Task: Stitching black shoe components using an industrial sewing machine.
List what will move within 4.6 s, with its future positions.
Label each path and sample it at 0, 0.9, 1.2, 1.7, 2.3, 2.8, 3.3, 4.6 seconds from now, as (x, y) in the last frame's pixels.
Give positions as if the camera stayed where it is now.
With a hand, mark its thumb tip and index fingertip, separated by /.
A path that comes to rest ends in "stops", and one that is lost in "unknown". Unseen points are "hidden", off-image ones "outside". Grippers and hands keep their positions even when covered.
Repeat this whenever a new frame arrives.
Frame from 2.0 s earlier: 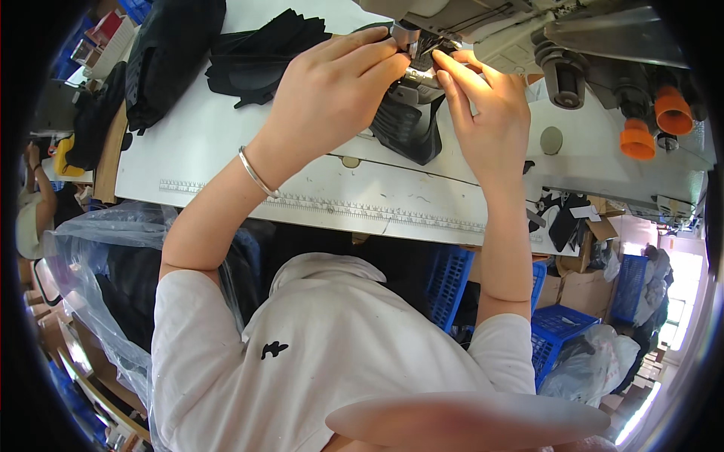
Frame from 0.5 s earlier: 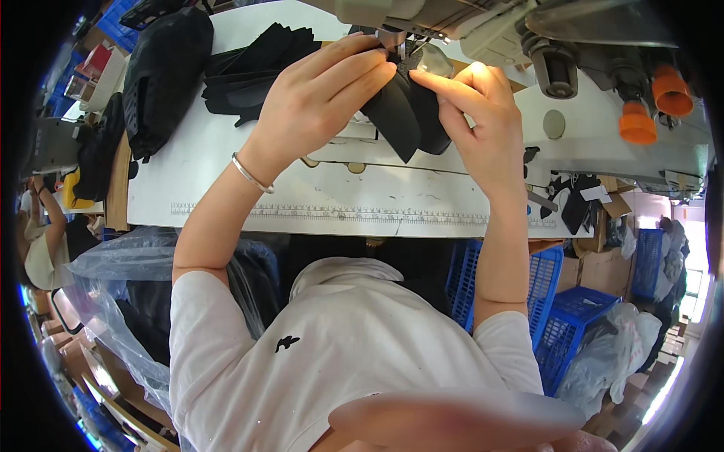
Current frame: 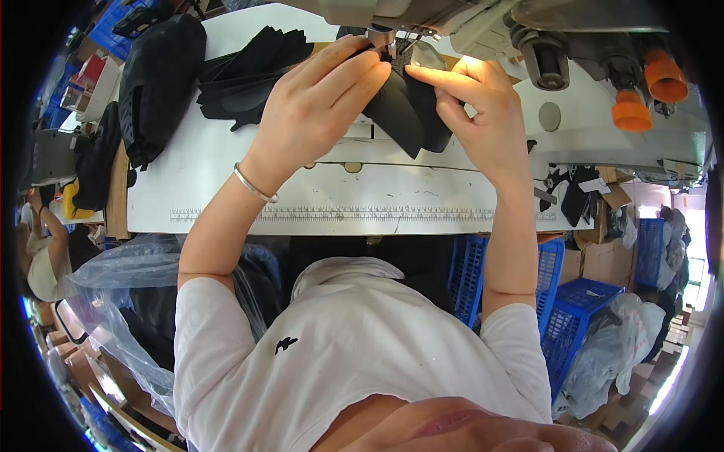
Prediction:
black shoe upper: (405, 99) (409, 96) (419, 89) (420, 88) (425, 76) (425, 75) (425, 78) (419, 89)
left hand: (349, 86)/(378, 66) (375, 118)/(384, 80) (404, 118)/(399, 84) (409, 117)/(399, 85) (417, 110)/(410, 84) (420, 109)/(411, 80) (411, 110)/(406, 79) (390, 104)/(399, 80)
right hand: (442, 100)/(409, 69) (433, 93)/(424, 63) (440, 86)/(431, 63) (443, 81)/(440, 64) (456, 71)/(453, 54) (464, 70)/(455, 58) (463, 74)/(461, 58) (440, 127)/(425, 76)

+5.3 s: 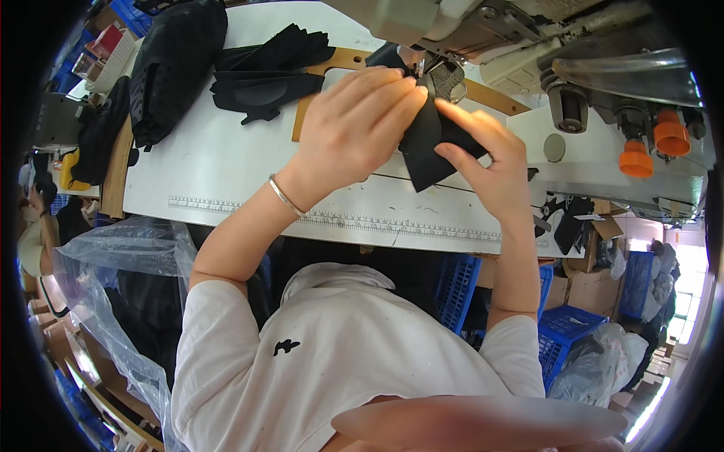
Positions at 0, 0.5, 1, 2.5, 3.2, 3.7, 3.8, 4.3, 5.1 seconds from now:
black shoe upper: (425, 122) (423, 122) (416, 120) (419, 114) (424, 91) (433, 82) (436, 82) (449, 81) (454, 84)
left hand: (393, 109)/(415, 92) (395, 99)/(407, 86) (387, 102)/(406, 86) (374, 95)/(393, 83) (374, 87)/(393, 69) (369, 80)/(397, 67) (369, 81)/(398, 69) (386, 84)/(402, 78) (381, 92)/(402, 80)
right hand: (436, 151)/(435, 105) (433, 158)/(433, 138) (428, 156)/(424, 143) (443, 115)/(435, 108) (391, 150)/(415, 105) (423, 154)/(419, 103) (431, 153)/(419, 103) (466, 134)/(433, 100) (478, 98)/(442, 73)

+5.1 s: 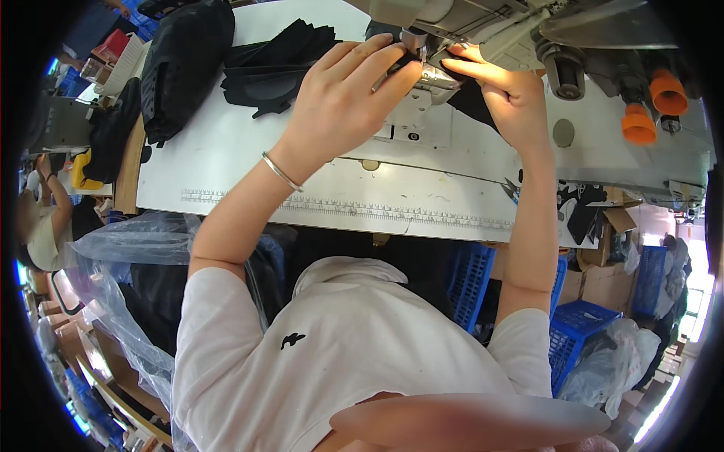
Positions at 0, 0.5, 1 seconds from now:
black shoe upper: (458, 70) (395, 29) (238, 143)
left hand: (388, 80)/(407, 67) (350, 22)/(367, 19) (255, 174)/(245, 153)
right hand: (483, 85)/(446, 60) (474, 76)/(447, 53) (266, 104)/(271, 81)

